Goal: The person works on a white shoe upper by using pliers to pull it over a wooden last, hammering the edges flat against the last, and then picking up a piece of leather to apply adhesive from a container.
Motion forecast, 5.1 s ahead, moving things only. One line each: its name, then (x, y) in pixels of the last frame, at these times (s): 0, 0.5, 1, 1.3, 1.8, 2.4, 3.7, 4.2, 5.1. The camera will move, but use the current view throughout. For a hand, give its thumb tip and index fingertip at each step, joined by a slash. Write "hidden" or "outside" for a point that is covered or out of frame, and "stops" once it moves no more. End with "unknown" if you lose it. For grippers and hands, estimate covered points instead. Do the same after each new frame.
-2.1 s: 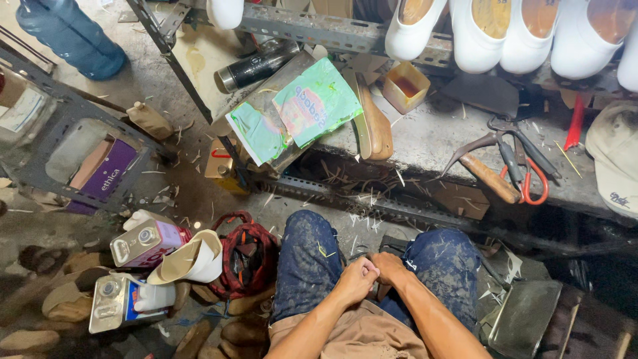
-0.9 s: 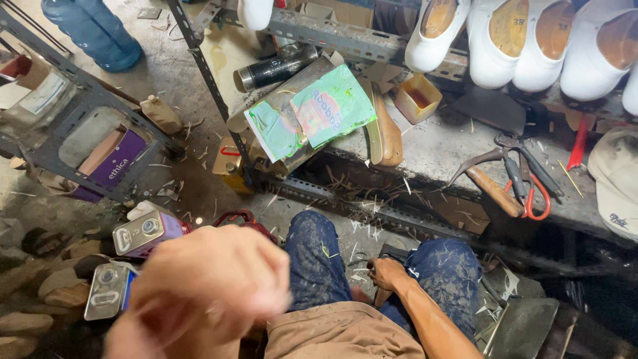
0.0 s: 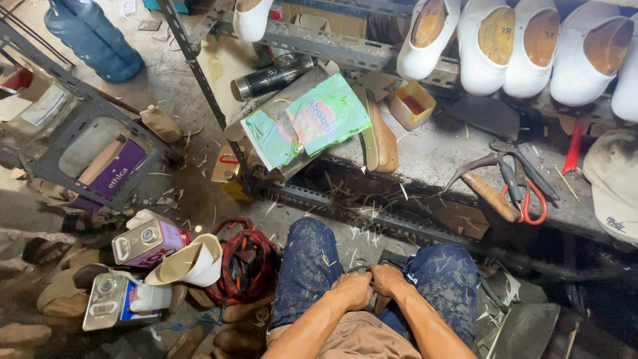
white shoe upper with cream lining: (185, 262) (185, 262) (185, 262) (185, 262) (186, 260) (199, 274) (358, 294) (320, 322) outside
left hand: (370, 296)/(367, 288) (368, 283)/(369, 285) (269, 264)/(277, 271) (243, 328)/(240, 324) (220, 274)/(213, 269) (223, 277)/(215, 268) (295, 321)/(315, 300) (315, 312)/(318, 288) (360, 354)/outside
right hand: (375, 287)/(372, 281) (365, 284)/(369, 275) (435, 284)/(436, 266) (430, 286)/(433, 271) (431, 275)/(433, 262) (424, 273)/(427, 259) (412, 279)/(409, 270) outside/(347, 338) (357, 351)/(350, 346)

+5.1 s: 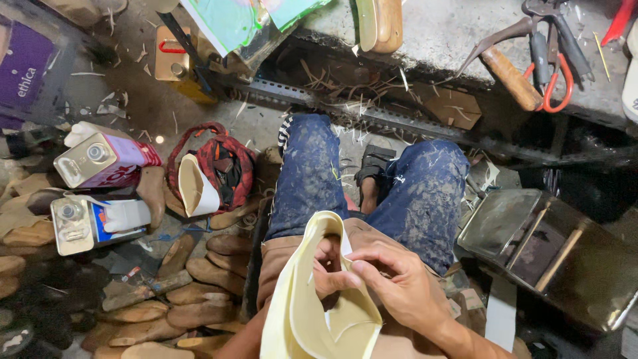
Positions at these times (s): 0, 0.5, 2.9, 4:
white shoe upper with cream lining: (319, 294) (310, 295) (328, 306) (360, 273)
left hand: (356, 266)/(349, 276) (348, 268)/(345, 272) outside (341, 240)/(348, 225)
right hand: (356, 271)/(348, 266) (376, 256)/(369, 252) (387, 299)/(394, 295) (371, 250)/(374, 237)

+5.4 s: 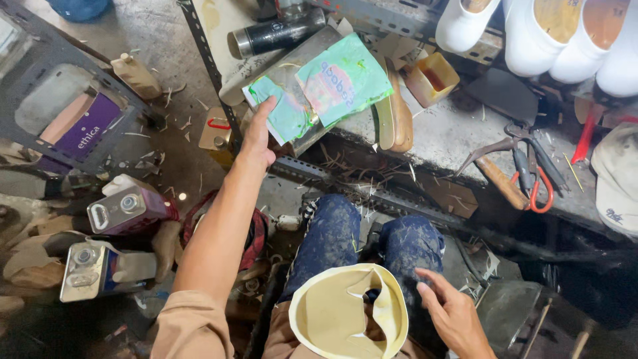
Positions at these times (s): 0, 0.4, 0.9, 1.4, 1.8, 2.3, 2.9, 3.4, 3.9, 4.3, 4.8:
metal tin covered with green wrappers: (311, 95) (397, 229) (409, 228) (401, 222) (394, 220) (380, 215) (385, 220) (394, 222) (389, 216) (385, 216) (383, 216)
small cream leather piece: hidden hidden hidden (433, 279) (433, 279) (421, 270) (429, 270) (440, 267) (439, 260) (435, 265) (429, 271)
left hand: (274, 102)/(285, 106) outside/(407, 341) (440, 313)/(436, 308) (400, 265)/(398, 269) (386, 238)/(386, 242) (386, 231)/(385, 233) (392, 250)/(386, 235) (364, 261)/(362, 254) (425, 311)/(433, 299) (418, 305)/(425, 289) (416, 299)/(412, 300)
right hand: (422, 291)/(414, 274) (471, 253)/(444, 222) (480, 281)/(468, 292) (469, 256)/(454, 268) (427, 310)/(419, 302) (407, 310)/(410, 306) (434, 283)/(432, 287) (437, 296)/(436, 290) (436, 284)/(441, 276) (437, 287)/(460, 249) (432, 295)/(443, 260)

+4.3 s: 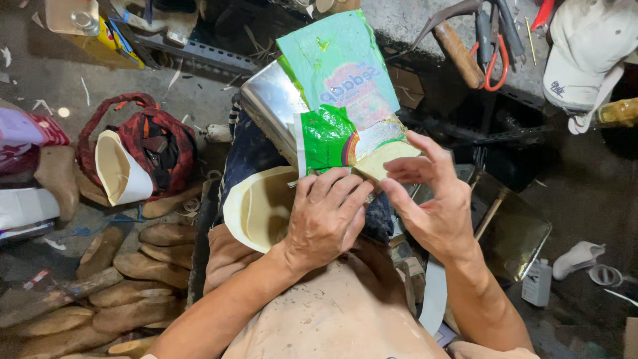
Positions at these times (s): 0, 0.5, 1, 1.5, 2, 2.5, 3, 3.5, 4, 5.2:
metal tin covered with green wrappers: (324, 105) (322, 104) (328, 108) (331, 108) (330, 111) (329, 111) (330, 115) (332, 111) (335, 115) (352, 120)
small cream leather piece: (387, 160) (379, 168) (383, 172) (379, 173) (383, 173) (381, 174) (375, 175) (402, 153) (535, 159) (370, 264)
left hand: (366, 206)/(374, 189) (364, 202)/(359, 202) (362, 207)/(355, 211) (353, 212)/(353, 208) (359, 213)/(355, 212) (355, 211)/(352, 212) (355, 227)/(359, 199) (362, 222)/(360, 200) (354, 229)/(353, 207) (359, 168)/(364, 157)
right hand: (387, 185)/(415, 137) (381, 193)/(393, 153) (373, 207)/(398, 168) (378, 201)/(403, 161) (367, 211)/(394, 179) (365, 210)/(393, 182) (382, 191)/(405, 163) (449, 144)/(469, 127) (528, 182)/(530, 168) (379, 277)/(367, 259)

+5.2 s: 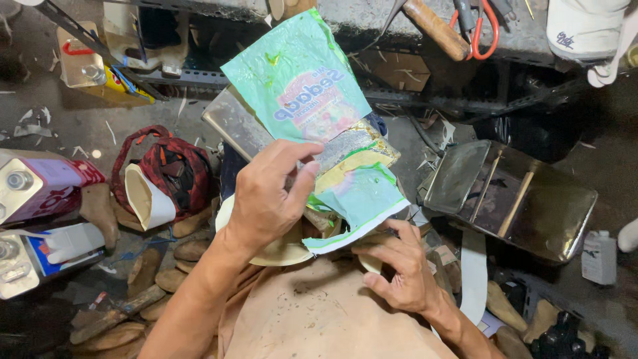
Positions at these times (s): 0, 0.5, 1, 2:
metal tin covered with green wrappers: (301, 125) (301, 123) (295, 121) (248, 132)
small cream leather piece: (371, 261) (363, 248) stops
left hand: (317, 171)/(322, 159) (371, 181)/(371, 165) (367, 175)/(377, 153) (177, 123)/(198, 114)
right hand: (367, 276)/(358, 258) (391, 204)/(387, 198) (391, 205)/(392, 197) (336, 192)/(354, 146)

